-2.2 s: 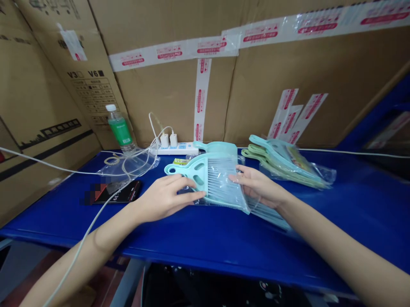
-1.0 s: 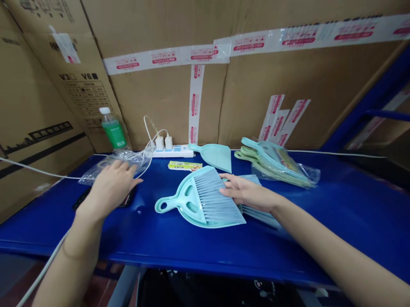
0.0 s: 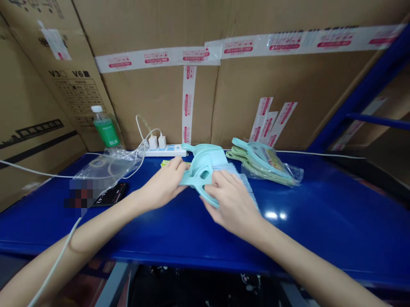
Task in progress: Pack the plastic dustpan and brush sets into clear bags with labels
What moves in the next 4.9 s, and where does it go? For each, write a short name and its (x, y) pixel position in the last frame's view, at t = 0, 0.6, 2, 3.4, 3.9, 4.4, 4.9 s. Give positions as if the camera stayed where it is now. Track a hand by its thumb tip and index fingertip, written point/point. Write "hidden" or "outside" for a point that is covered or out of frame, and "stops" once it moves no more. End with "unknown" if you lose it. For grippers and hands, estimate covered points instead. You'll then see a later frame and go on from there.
light blue dustpan: (208, 160) (209, 155) (207, 151) stops
light blue hand brush: (208, 181) (221, 186) (232, 198) stops
light blue dustpan: (263, 158) (263, 158) (264, 157) (185, 197) (181, 204) (176, 216) (177, 191)
light blue hand brush: (261, 155) (261, 155) (264, 154) (181, 192) (179, 198) (175, 208) (174, 186)
clear plastic bag: (274, 161) (274, 161) (272, 160) (189, 204) (188, 209) (187, 220) (179, 195)
yellow printed label: (274, 159) (274, 159) (277, 155) (195, 195) (216, 177) (179, 166) hidden
left hand: (188, 182)/(189, 175) (191, 150)/(194, 147) (240, 145)/(255, 143) (149, 192)/(172, 180) (146, 192)/(170, 183) (147, 197)/(170, 198) (145, 185)/(165, 182)
right hand: (202, 194)/(207, 199) (213, 194)/(218, 199) (272, 159)/(272, 156) (205, 185)/(197, 184) (218, 175)/(207, 164) (183, 163)/(173, 160) (200, 177)/(202, 172)

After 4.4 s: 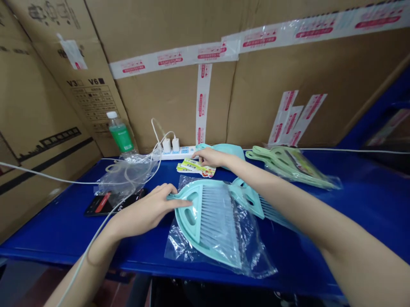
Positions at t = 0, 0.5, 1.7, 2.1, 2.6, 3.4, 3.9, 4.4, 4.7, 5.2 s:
light blue dustpan: (205, 225) (204, 197) (226, 185) (223, 193) (228, 196) (246, 148) (231, 152) (233, 154) (230, 154) (227, 151)
light blue hand brush: (202, 216) (201, 192) (221, 180) (219, 188) (225, 191) (271, 170) (253, 192) (253, 194) (257, 195) (284, 212)
clear plastic bag: (218, 230) (206, 201) (130, 168) stops
left hand: (170, 203)/(194, 204) (167, 190)/(188, 187) (116, 172)/(120, 182) (133, 182)/(140, 172) (192, 196)/(198, 170) (218, 150)/(221, 142) (208, 146)/(212, 144) (209, 149)/(216, 149) (207, 148)/(213, 147) (245, 149)/(255, 144)
right hand: (201, 165)/(190, 162) (227, 181)/(228, 175) (234, 180)/(225, 166) (231, 184)/(221, 170) (244, 165)/(232, 163) (257, 165)/(263, 175) (250, 195)/(256, 203) (254, 206)/(262, 206) (252, 199)/(261, 200) (303, 162)/(308, 164)

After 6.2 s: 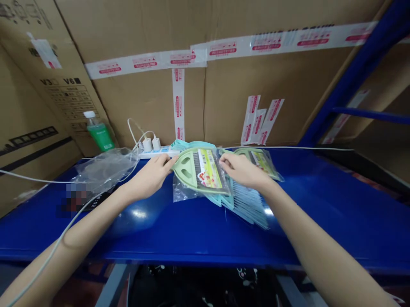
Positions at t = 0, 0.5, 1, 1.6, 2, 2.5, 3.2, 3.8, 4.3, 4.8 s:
light green dustpan: (199, 172) (180, 190) (180, 193) (164, 203) (149, 219) (159, 201) (179, 179) (197, 163) (193, 170) (197, 169)
green brush with gray bristles: (194, 168) (175, 184) (174, 187) (157, 198) (143, 215) (152, 197) (174, 175) (190, 159) (188, 167) (192, 165)
clear plastic bag: (200, 178) (185, 195) (182, 198) (173, 208) (158, 226) (167, 207) (179, 180) (117, 144) (104, 166) (105, 166)
yellow printed label: (208, 169) (190, 185) (190, 189) (199, 159) (171, 164) stops
left hand: (168, 170)/(182, 157) (147, 187)/(165, 172) (149, 188)/(166, 172) (128, 200)/(149, 183) (112, 219)/(131, 199) (125, 202)/(142, 181) (153, 181)/(166, 172) (97, 161)/(113, 151) (107, 176)/(117, 170) (173, 173)/(178, 158)
right hand: (222, 162)/(223, 167) (197, 174)/(204, 181) (193, 177)/(189, 165) (199, 154)/(188, 134) (170, 161)/(161, 159) (180, 178)/(184, 174) (193, 176)/(190, 167) (205, 162)/(203, 151) (204, 167)/(200, 156) (220, 151)/(212, 149)

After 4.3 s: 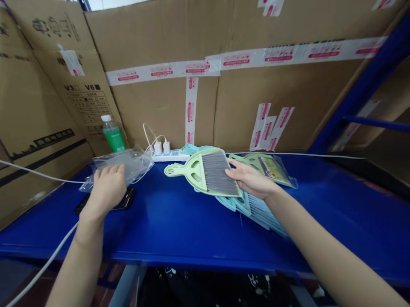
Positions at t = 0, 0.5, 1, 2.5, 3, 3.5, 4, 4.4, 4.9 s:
light green dustpan: (209, 174) (217, 173) (240, 150) (220, 155) (222, 156) (215, 156) stops
green brush with gray bristles: (206, 171) (210, 169) (231, 156) (242, 182) (251, 188) stops
light green dustpan: (266, 168) (266, 168) (266, 168) (266, 168) (263, 165) (265, 165) (257, 155) (213, 174) (194, 195)
green brush with gray bristles: (263, 165) (263, 165) (263, 165) (263, 165) (260, 163) (262, 163) (253, 153) (208, 170) (190, 191)
clear plastic bag: (275, 171) (275, 171) (275, 171) (275, 171) (270, 168) (271, 167) (262, 158) (216, 180) (201, 202)
yellow printed label: (275, 169) (275, 169) (275, 169) (275, 169) (271, 164) (273, 165) (267, 155) (224, 174) (206, 195)
left hand: (124, 177)/(132, 172) (189, 176)/(194, 161) (214, 156)/(216, 147) (200, 149)/(206, 149) (201, 148)/(209, 146) (244, 165)/(244, 159) (231, 152)/(229, 150) (189, 170)/(191, 170) (165, 189)/(174, 179)
right hand: (221, 171)/(214, 160) (237, 156)/(228, 154) (225, 168)/(227, 165) (236, 199)/(243, 202) (275, 166)/(273, 166) (277, 172)/(276, 166) (287, 162)/(274, 158) (247, 177)/(236, 174) (215, 188)/(219, 191)

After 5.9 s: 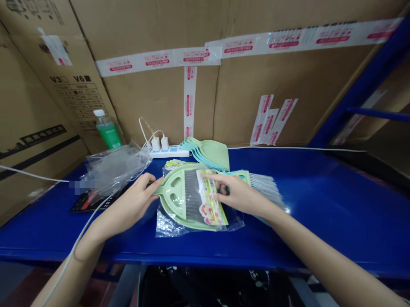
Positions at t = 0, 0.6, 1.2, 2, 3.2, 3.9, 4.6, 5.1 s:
green brush with gray bristles: (250, 181) (250, 181) (247, 178) (277, 183) (285, 188) stops
light green dustpan: (191, 200) (169, 220) (169, 218) (190, 221) (194, 219) (191, 214) (191, 199) (208, 179)
green brush with gray bristles: (186, 194) (164, 214) (165, 213) (185, 215) (190, 213) (186, 210) (186, 196) (204, 174)
clear plastic bag: (197, 206) (178, 224) (177, 223) (196, 226) (201, 223) (194, 219) (191, 204) (151, 175)
yellow printed label: (211, 200) (182, 166) stops
light blue hand brush: (226, 195) (226, 195) (230, 200) (257, 202) stops
left hand: (157, 194)/(168, 182) (135, 213)/(152, 197) (132, 225)/(158, 220) (152, 219)/(177, 216) (162, 222)/(182, 214) (155, 215)/(172, 211) (151, 212)/(169, 209) (118, 199)/(136, 186)
right hand: (210, 192)/(198, 178) (185, 164)/(175, 156) (200, 188)/(188, 182) (224, 187)/(213, 184) (206, 156)/(205, 160) (210, 197)/(207, 193) (202, 188)/(196, 180) (221, 171)/(211, 162)

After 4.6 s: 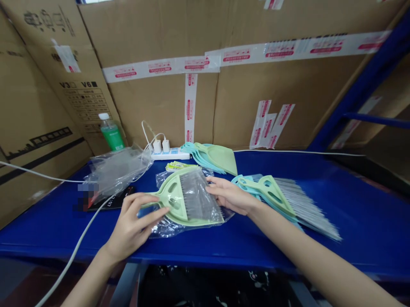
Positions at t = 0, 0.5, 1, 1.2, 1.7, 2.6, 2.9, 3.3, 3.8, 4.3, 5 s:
green brush with gray bristles: (281, 194) (281, 194) (281, 194) (281, 194) (281, 194) (281, 194) (281, 194) (281, 194) (287, 187) (269, 185) (270, 179)
light green dustpan: (190, 200) (207, 180) (207, 181) (205, 184) (218, 173) (227, 156) (218, 154) (225, 156) stops
green brush with gray bristles: (185, 196) (203, 176) (202, 177) (200, 180) (221, 174) (279, 184) (284, 185) (285, 186) (288, 186) (268, 182) (271, 177)
clear plastic bag: (191, 205) (152, 176) (127, 169) (118, 166) (119, 163) stops
light blue hand brush: (256, 193) (256, 193) (256, 193) (256, 193) (256, 193) (256, 193) (256, 193) (256, 193) (269, 195) (262, 194) (266, 187)
left hand: (152, 211)/(169, 208) (121, 198)/(138, 186) unknown
right hand: (201, 189)/(196, 182) (219, 173)/(210, 164) (218, 173)/(209, 163) (218, 174)/(207, 165) (216, 191)/(220, 190) (269, 190)/(273, 194) (280, 194)/(278, 197) (283, 196)/(273, 192) (285, 193)/(274, 191) (253, 202)/(257, 191) (265, 197)/(262, 182)

